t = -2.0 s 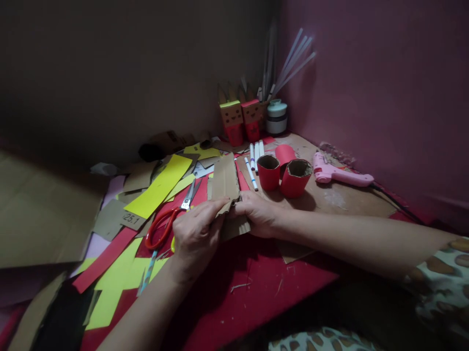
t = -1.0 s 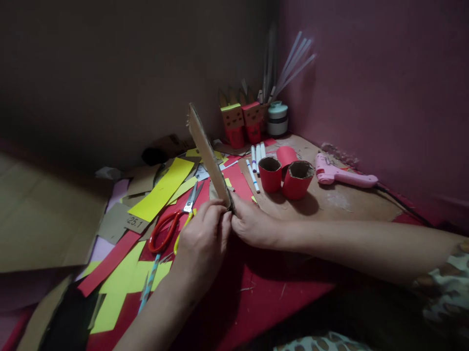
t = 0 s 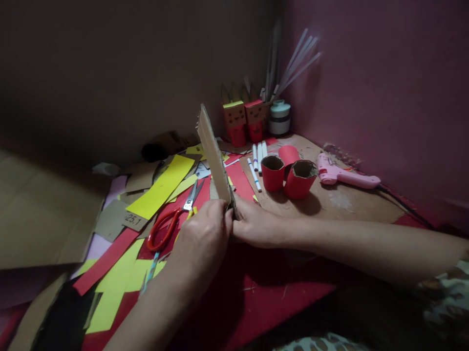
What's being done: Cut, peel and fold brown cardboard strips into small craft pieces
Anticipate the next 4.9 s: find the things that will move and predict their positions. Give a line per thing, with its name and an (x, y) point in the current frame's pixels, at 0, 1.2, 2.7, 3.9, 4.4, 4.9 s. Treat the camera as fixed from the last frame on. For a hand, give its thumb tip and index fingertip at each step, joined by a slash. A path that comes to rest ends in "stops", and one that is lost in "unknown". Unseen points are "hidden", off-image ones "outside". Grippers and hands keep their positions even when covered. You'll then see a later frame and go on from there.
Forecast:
brown cardboard strip: (218, 171) (211, 176) (229, 180) (223, 190) (227, 212) (225, 205)
left hand: (226, 212)/(227, 217) (217, 209)/(219, 217) (225, 218)/(225, 216) (215, 223)/(215, 232) (205, 224)/(207, 238) (215, 218)/(216, 219)
right hand: (225, 223)/(211, 203) (225, 211)/(213, 211) unknown

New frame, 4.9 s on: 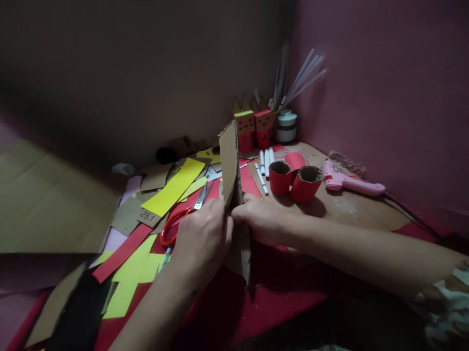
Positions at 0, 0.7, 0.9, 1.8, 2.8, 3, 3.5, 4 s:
brown cardboard strip: (236, 205) (235, 214) (239, 212) (244, 225) (239, 229) (240, 229) (234, 242) (235, 244)
right hand: (232, 225)/(223, 208) (236, 220)/(222, 201) (235, 206)/(229, 192) (237, 210)/(236, 198) (241, 208)/(234, 197) (238, 202)/(233, 193) (237, 208)/(241, 206) (242, 209)/(236, 197)

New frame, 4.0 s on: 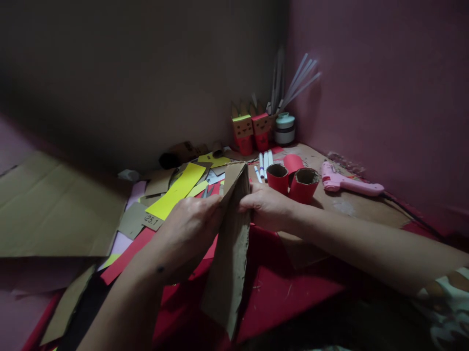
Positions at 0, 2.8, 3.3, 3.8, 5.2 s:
brown cardboard strip: (232, 246) (228, 251) (237, 258) (238, 256) (240, 251)
corrugated cardboard layer: (227, 191) hidden (176, 231) (182, 240) (170, 231)
right hand: (239, 212)/(233, 200) (235, 206)/(236, 196) (234, 217)/(233, 206) (240, 207)/(237, 206) (237, 248)/(209, 242)

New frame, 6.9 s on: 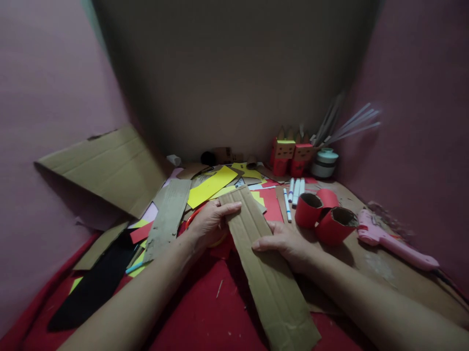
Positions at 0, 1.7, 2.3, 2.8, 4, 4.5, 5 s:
brown cardboard strip: (262, 261) (227, 227) (250, 246) (254, 234) (250, 202) (255, 196) (264, 182)
left hand: (243, 205)/(245, 199) (205, 186)/(205, 181) unknown
right hand: (254, 249)/(245, 235) (256, 255)/(232, 254) (259, 253)/(238, 250) (266, 224)/(240, 270) (261, 221)/(257, 208) (260, 219)/(259, 212) (263, 215)/(257, 208)

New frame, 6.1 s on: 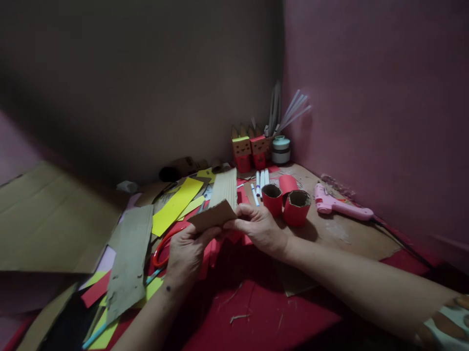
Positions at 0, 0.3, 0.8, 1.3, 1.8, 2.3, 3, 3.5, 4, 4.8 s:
brown cardboard strip: (222, 197) (217, 195) (220, 194) (219, 199) (216, 200) (217, 202) (224, 198) (222, 204) (213, 208) (209, 203)
left hand: (221, 229)/(217, 224) (220, 228)/(217, 223) (218, 230)/(220, 230) (219, 229)/(220, 231) (218, 228)/(219, 234) (217, 227)/(219, 222) (224, 243)/(229, 229) (220, 234)/(221, 220) (220, 227)/(219, 216) (219, 225)/(220, 224)
right hand: (225, 226)/(227, 226) (221, 227)/(225, 226) (221, 233)/(219, 224) (223, 230)/(224, 224) (221, 230)/(225, 224) (228, 220)/(228, 222) (229, 227)/(226, 201) (230, 227)/(233, 186) (224, 240)/(217, 212) (223, 248)/(215, 227)

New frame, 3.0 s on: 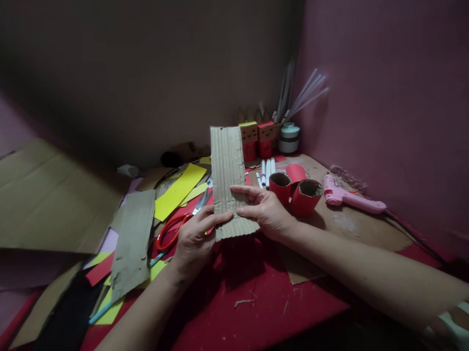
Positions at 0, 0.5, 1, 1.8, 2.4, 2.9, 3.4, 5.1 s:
brown cardboard strip: (230, 183) (227, 189) (218, 194) (214, 189) (204, 190) (220, 199) (237, 209) (210, 197)
left hand: (229, 229)/(235, 215) (224, 220)/(226, 206) (225, 213)/(224, 203) (224, 211)/(224, 211) (221, 212)/(222, 212) (229, 219)/(231, 218) (224, 211)/(222, 211) (222, 212)/(221, 209)
right hand: (235, 213)/(232, 187) (236, 214)/(238, 172) (230, 226)/(222, 198) (228, 234)/(219, 213) (227, 241)/(224, 235) (228, 221)/(224, 212) (228, 223)/(236, 234) (224, 241)/(219, 229)

